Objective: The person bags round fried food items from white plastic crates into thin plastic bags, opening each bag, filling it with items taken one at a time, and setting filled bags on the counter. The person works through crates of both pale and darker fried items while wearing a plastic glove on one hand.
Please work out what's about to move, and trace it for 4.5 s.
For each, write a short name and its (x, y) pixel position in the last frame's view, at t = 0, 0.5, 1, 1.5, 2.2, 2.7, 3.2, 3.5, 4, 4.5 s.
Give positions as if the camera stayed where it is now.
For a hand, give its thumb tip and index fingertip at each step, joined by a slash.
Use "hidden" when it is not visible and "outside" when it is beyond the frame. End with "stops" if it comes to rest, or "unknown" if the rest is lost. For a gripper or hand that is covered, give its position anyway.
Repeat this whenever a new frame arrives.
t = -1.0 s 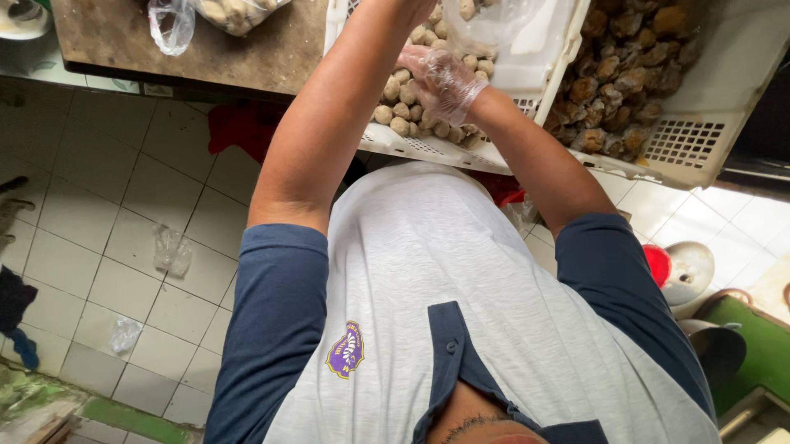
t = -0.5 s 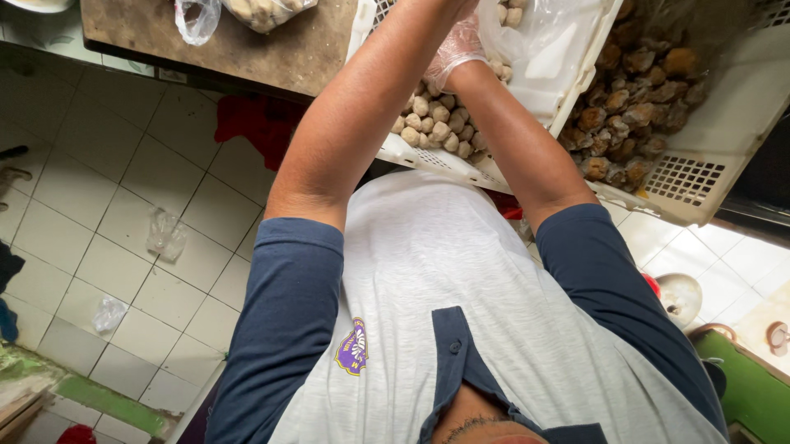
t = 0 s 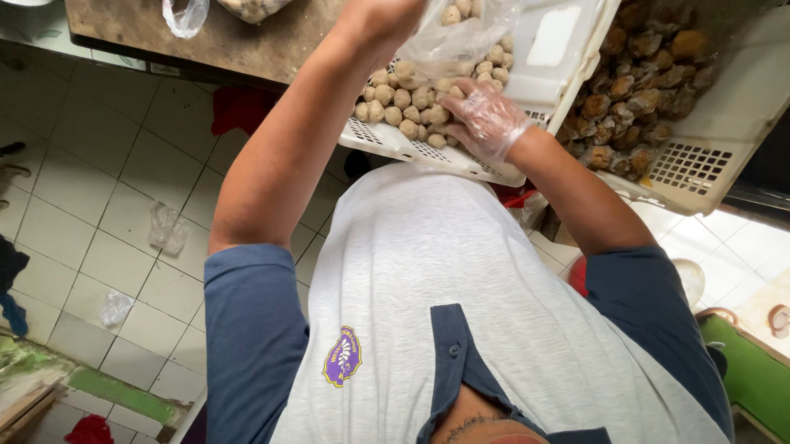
clear plastic bag of pale fried balls: (459, 30) (421, 52) (463, 32) (471, 34) (471, 29) (459, 47) (464, 30) (462, 35) stops
left hand: outside (411, 17)/(418, 14) outside/(421, 7) outside (420, 18)/(423, 6) (413, 30)/(422, 32) (417, 19)/(429, 10) (421, 24)/(432, 11) stops
right hand: (445, 117)/(441, 93) (455, 30)/(444, 22) (496, 37)/(510, 18) (464, 116)/(453, 101) (483, 126)/(476, 111) (482, 101)/(485, 84) (482, 124)/(479, 110) (469, 83)/(473, 61) (469, 139)/(468, 130) (476, 145)/(478, 135)

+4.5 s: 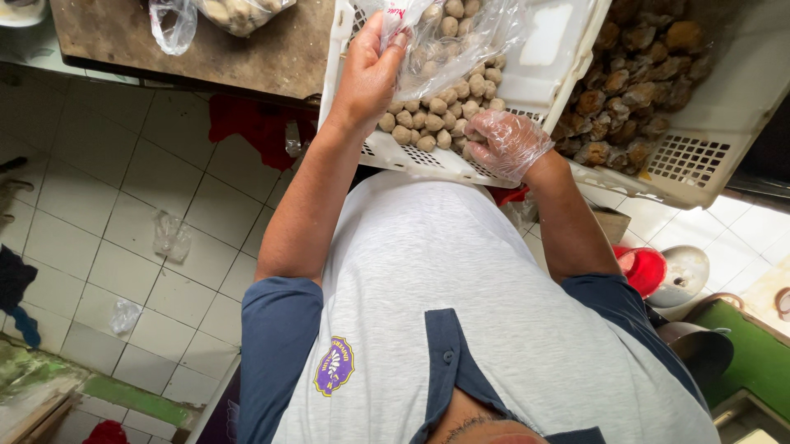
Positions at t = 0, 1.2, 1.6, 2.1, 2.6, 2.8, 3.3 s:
clear plastic bag of pale fried balls: (457, 42) (459, 56) (463, 56) (459, 42) (449, 44) (444, 47) (446, 69)
left hand: (405, 34)/(418, 16) (420, 42)/(434, 31) (420, 41)/(432, 31) (414, 35)/(427, 23) (411, 29)/(426, 15) (409, 31)/(420, 19) (395, 27)/(408, 32)
right hand: (472, 146)/(474, 135) (502, 90)/(506, 90) (504, 93)/(500, 80) (505, 57)/(502, 56) (476, 65)/(474, 38) (479, 54)/(476, 26) (506, 133)/(496, 118)

